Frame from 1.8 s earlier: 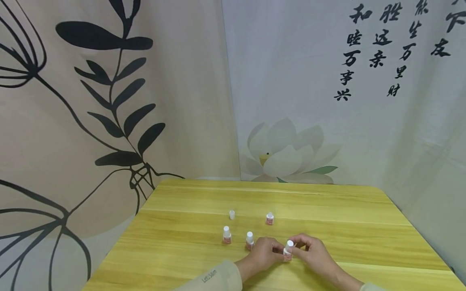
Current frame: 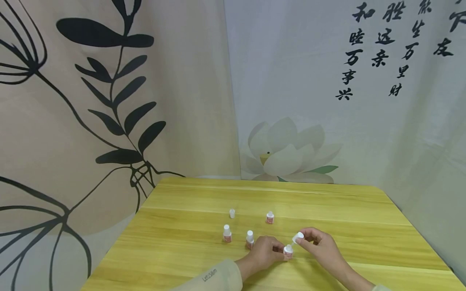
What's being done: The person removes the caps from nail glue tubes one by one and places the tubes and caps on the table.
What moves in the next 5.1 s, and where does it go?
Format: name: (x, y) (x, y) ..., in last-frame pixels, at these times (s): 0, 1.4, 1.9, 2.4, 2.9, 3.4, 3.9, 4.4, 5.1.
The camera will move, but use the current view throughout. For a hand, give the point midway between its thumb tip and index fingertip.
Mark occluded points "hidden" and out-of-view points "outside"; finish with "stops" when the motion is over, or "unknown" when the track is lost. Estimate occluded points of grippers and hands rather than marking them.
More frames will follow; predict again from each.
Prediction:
white glue cap with brush: (298, 238) (303, 236) (304, 235) stops

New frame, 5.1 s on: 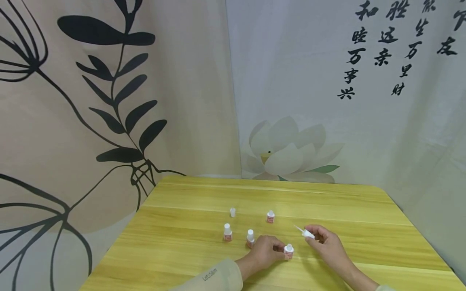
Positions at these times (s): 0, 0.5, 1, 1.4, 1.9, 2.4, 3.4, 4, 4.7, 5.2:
white glue cap with brush: (308, 234) (307, 234) (306, 235) (305, 234) (306, 233) (305, 234) (306, 234) (310, 238) (312, 245) (311, 251)
right hand: (300, 232) (299, 232) (299, 233) (298, 232) (299, 232) (299, 232) (300, 234) (303, 239) (306, 247) (305, 252)

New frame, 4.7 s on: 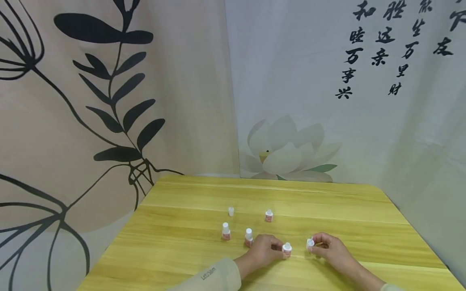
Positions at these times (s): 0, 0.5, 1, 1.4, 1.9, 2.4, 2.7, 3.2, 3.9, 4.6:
white glue cap with brush: (310, 243) (309, 249) (307, 252) stops
left hand: (282, 254) (283, 254) (282, 254) (282, 254) (282, 254) (281, 255) (281, 254) (280, 252) (261, 244) (244, 239)
right hand: (304, 246) (303, 251) (302, 253) (301, 254) (300, 254) (298, 252) (299, 251) (306, 243) (298, 217) (263, 223)

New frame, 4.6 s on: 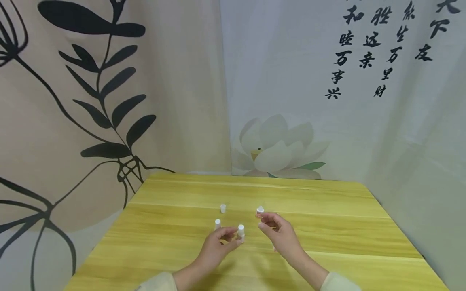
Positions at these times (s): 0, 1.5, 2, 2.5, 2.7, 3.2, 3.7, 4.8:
left hand: (236, 235) (234, 218) (235, 221) (236, 224) (236, 226) stops
right hand: (255, 219) (237, 238) stops

